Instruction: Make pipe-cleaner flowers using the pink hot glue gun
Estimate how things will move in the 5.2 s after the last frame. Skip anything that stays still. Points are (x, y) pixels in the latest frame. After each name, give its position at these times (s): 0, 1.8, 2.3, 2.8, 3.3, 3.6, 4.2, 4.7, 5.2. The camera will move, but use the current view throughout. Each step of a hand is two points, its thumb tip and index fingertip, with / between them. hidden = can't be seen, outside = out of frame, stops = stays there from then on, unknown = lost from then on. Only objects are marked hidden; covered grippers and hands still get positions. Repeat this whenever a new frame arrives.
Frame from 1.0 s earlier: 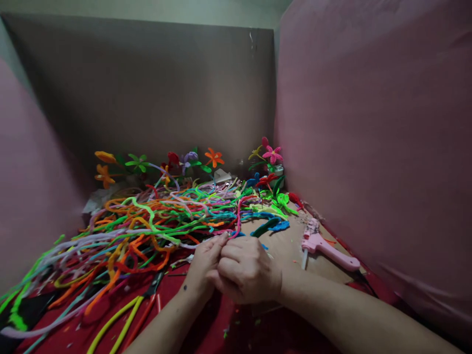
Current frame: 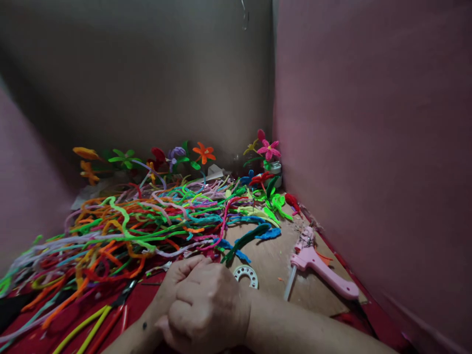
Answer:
dark green pipe-cleaner leaf: (246, 239) (245, 240) (233, 229) (215, 215) stops
blue pipe-cleaner petal: (232, 250) (232, 250) (232, 250) (232, 250) (232, 250) (232, 250) (242, 258) (231, 220) (230, 224)
left hand: (211, 264)/(202, 276) (212, 259)/(210, 269) (209, 255)/(208, 266) (212, 258)/(211, 270) (211, 259)/(213, 266) (212, 259)/(215, 265) (229, 241)/(236, 245) (223, 222)/(225, 226) (214, 218)/(214, 214)
right hand: (158, 328)/(177, 321) (263, 229)/(257, 230) (245, 219)/(240, 222) (220, 209)/(212, 205) (195, 288)/(203, 292) (191, 302)/(203, 305) outside (243, 216)/(242, 214) (238, 220)/(238, 224)

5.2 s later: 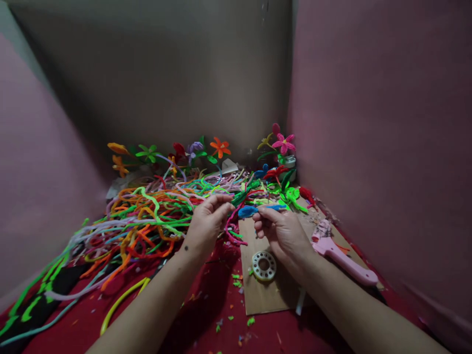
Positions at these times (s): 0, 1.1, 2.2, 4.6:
pink hot glue gun: (336, 255) (336, 255) (336, 255) (224, 223)
blue pipe-cleaner petal: (252, 210) (240, 221) hidden hidden
short-stemmed blue pipe-cleaner petal: (289, 226) (289, 226) (289, 226) (190, 222)
left hand: (237, 205)/(236, 202) (242, 220)/(243, 226) (278, 218)/(279, 219) (190, 224)/(191, 231)
right hand: (259, 207)/(258, 212) (251, 220)/(247, 223) (226, 291)/(232, 293) (219, 236)/(221, 229)

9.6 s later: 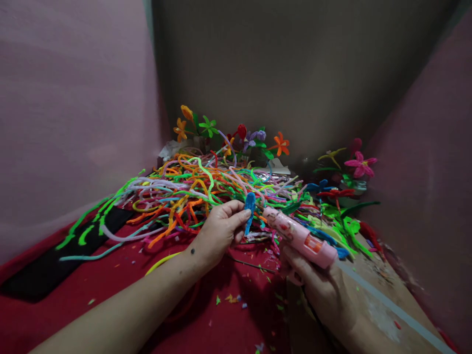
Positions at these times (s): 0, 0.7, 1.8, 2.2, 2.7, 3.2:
right hand: (288, 251)/(278, 241) (287, 251)/(277, 228) (285, 253)/(275, 229) (284, 254)/(275, 233) unknown

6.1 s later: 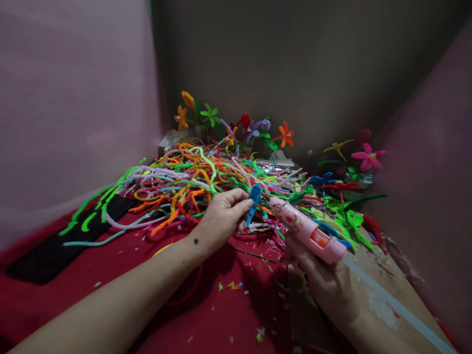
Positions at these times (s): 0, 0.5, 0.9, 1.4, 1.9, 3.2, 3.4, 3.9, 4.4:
pink hot glue gun: hidden hidden hidden (303, 236) (305, 235) (302, 239) (310, 236) (407, 302) (414, 307)
short-stemmed blue pipe-cleaner petal: (254, 200) (256, 202) (253, 199) (252, 196) (252, 196) (250, 193) (247, 190) (254, 195) (256, 200)
left hand: (255, 202)/(254, 211) (256, 205)/(254, 215) (254, 202)/(252, 211) (253, 198)/(251, 207) (252, 199)/(252, 208) (251, 195)/(249, 205) (250, 193)/(246, 203) (259, 200)/(253, 207) (261, 203)/(256, 211)

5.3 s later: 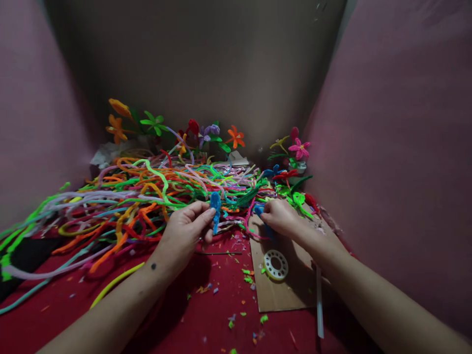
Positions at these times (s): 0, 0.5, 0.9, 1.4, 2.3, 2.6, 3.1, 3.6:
blue pipe-cleaner petal: (260, 212) (268, 213) (269, 223) (269, 223) hidden hidden hidden hidden
short-stemmed blue pipe-cleaner petal: (215, 208) (228, 218) (225, 216) (225, 217) (232, 222) stops
blue pipe-cleaner petal: (278, 211) (278, 211) (278, 211) (281, 205) (258, 226) (247, 228) stops
left hand: (219, 210)/(215, 221) (231, 220)/(226, 232) (228, 218)/(224, 230) (229, 220)/(225, 232) (235, 226)/(232, 237) (235, 227)/(231, 238) (234, 228)/(231, 238) (235, 229)/(236, 238)
right hand: (266, 215)/(267, 220) (267, 207)/(271, 206) (281, 206)/(274, 206) (287, 205)/(281, 205) (256, 222)/(260, 220) (243, 226)/(244, 226) (243, 226)/(235, 225) (243, 226)/(234, 222)

